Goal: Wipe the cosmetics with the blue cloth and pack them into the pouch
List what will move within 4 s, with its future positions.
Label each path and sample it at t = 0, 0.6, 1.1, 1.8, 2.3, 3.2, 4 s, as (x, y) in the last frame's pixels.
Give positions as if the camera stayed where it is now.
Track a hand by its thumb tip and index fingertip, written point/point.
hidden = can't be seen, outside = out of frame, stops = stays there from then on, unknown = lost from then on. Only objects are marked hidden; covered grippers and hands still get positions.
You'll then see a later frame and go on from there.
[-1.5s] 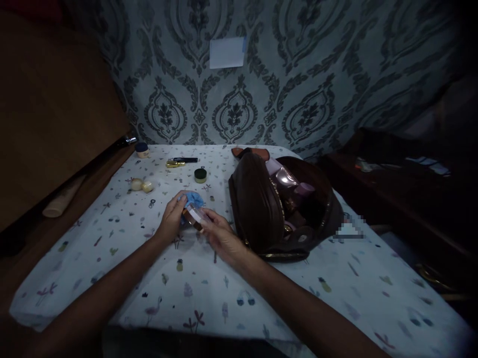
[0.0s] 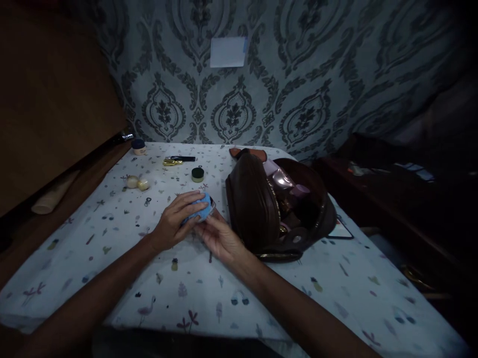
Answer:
blue cloth: (202, 207) (187, 204) (191, 217) (187, 220) (183, 227) (185, 232) (208, 228)
round pink powder compact: (207, 209) (204, 205) (208, 206) (198, 219) (196, 222) (196, 215) (247, 242)
left hand: (198, 217)/(210, 204) (191, 198)/(195, 199) (195, 202)/(196, 210) (196, 202)/(201, 202) (194, 198)/(198, 205) (189, 203)/(197, 202) (217, 214)/(219, 214)
right hand: (202, 215)/(207, 202) (215, 205)/(202, 204) (195, 218)/(216, 194) (188, 231)/(200, 203) (190, 236)/(192, 206) (187, 232)/(197, 204) (297, 232)/(243, 259)

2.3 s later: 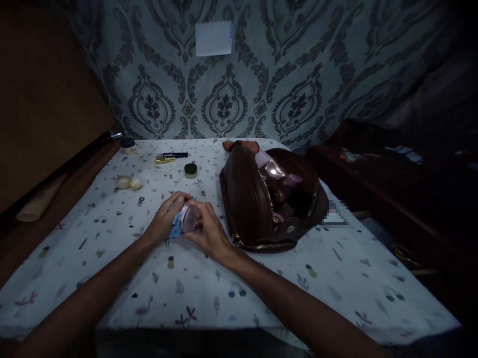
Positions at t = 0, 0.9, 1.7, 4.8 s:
blue cloth: (176, 225) (177, 231) (198, 225) (235, 164)
round pink powder compact: (190, 219) (190, 212) (245, 237) (274, 178)
left hand: (185, 195)/(191, 202) (180, 201)/(189, 198) (206, 210)/(209, 210) (271, 164)/(255, 159)
right hand: (184, 233)/(184, 203) (178, 230)/(190, 201) (285, 224)/(233, 254) (276, 169)/(269, 166)

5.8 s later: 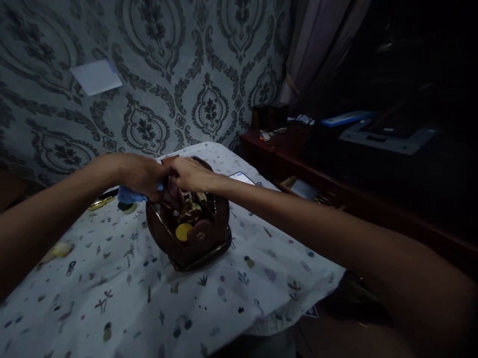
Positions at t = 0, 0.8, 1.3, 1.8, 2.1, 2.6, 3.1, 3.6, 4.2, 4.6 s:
blue cloth: (148, 195) (165, 190) (151, 179) (102, 208) (84, 218) (92, 232) (102, 250) (117, 276) (118, 278) (108, 286)
gold cosmetic tube: (101, 203) (101, 203) (101, 203) (101, 203) (101, 203) (104, 205) (106, 235) (118, 251) (128, 251) (120, 257)

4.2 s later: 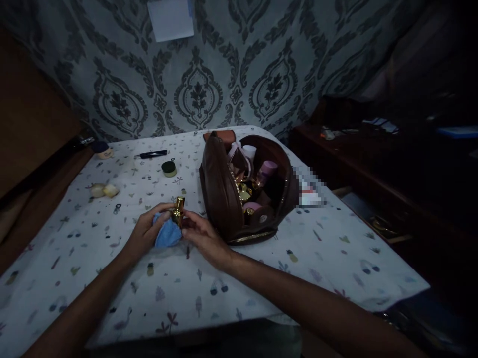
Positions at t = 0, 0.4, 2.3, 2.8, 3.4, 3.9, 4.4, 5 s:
blue cloth: (167, 231) (158, 235) (158, 235) (155, 227) (152, 218) (148, 226) (142, 218) (149, 230)
gold cosmetic tube: (178, 210) (171, 213) (167, 200) (157, 199) (142, 198) (160, 223) (163, 218) (164, 232)
left hand: (173, 214)/(178, 211) (169, 215)/(172, 212) (163, 203)/(170, 195) unknown
right hand: (178, 233)/(172, 213) (177, 231)/(175, 216) (61, 204)/(55, 202) (37, 192)/(31, 195) (142, 206)/(142, 193) (157, 221)/(157, 217) (160, 223)/(166, 213) (157, 220)/(163, 231)

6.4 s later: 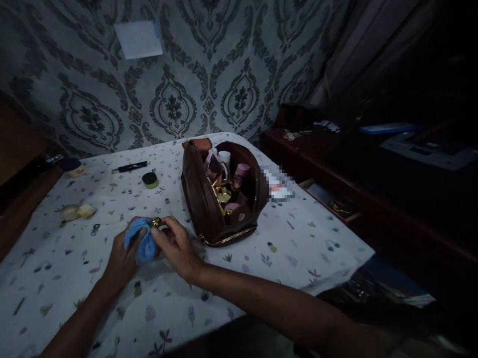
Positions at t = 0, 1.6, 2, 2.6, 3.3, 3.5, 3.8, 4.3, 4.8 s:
blue cloth: (142, 241) hidden hidden (178, 237) (90, 215) (94, 215) (102, 214) (156, 231) (149, 236)
gold cosmetic tube: (157, 225) (233, 128) (208, 147) (201, 155) stops
small jar with pale yellow lid: (86, 211) (86, 211) (86, 211) (86, 211) hidden hidden hidden (163, 225) (162, 229)
right hand: (146, 231)/(152, 231) (242, 123)/(236, 124) (209, 147)/(208, 147) (217, 127)/(211, 133) (141, 279)/(161, 277) (146, 267)/(167, 267) (155, 256)/(166, 257) unknown

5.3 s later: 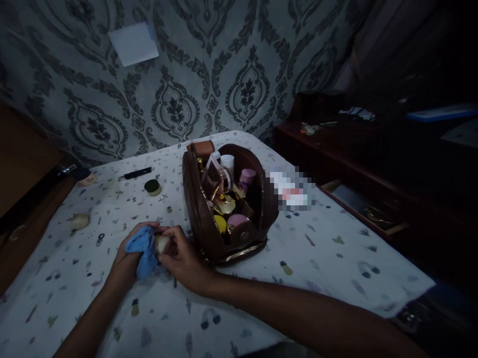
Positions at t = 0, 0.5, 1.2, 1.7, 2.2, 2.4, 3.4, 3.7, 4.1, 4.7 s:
blue cloth: (143, 249) (144, 248) (149, 258) (147, 262) (142, 258) (143, 259) (144, 271) (144, 273) (142, 273) hidden
small jar with pale yellow lid: (163, 244) (158, 241) (159, 245) (162, 248) (160, 247) (158, 246) (163, 257) stops
left hand: (153, 236)/(155, 225) (151, 240)/(149, 221) (157, 246)/(156, 234) (155, 240)/(159, 237) (152, 241)/(153, 236) (136, 230)/(152, 228) (154, 258)/(157, 250) (157, 260)/(163, 255) (155, 254)/(157, 256) unknown
right hand: (157, 258)/(163, 239) (151, 248)/(160, 234) (158, 237)/(164, 247) (145, 265)/(161, 246) (152, 262)/(155, 242) (150, 262)/(161, 241) (143, 280)/(154, 251) (147, 285)/(155, 260) (145, 283)/(154, 271) (154, 285)/(158, 249)

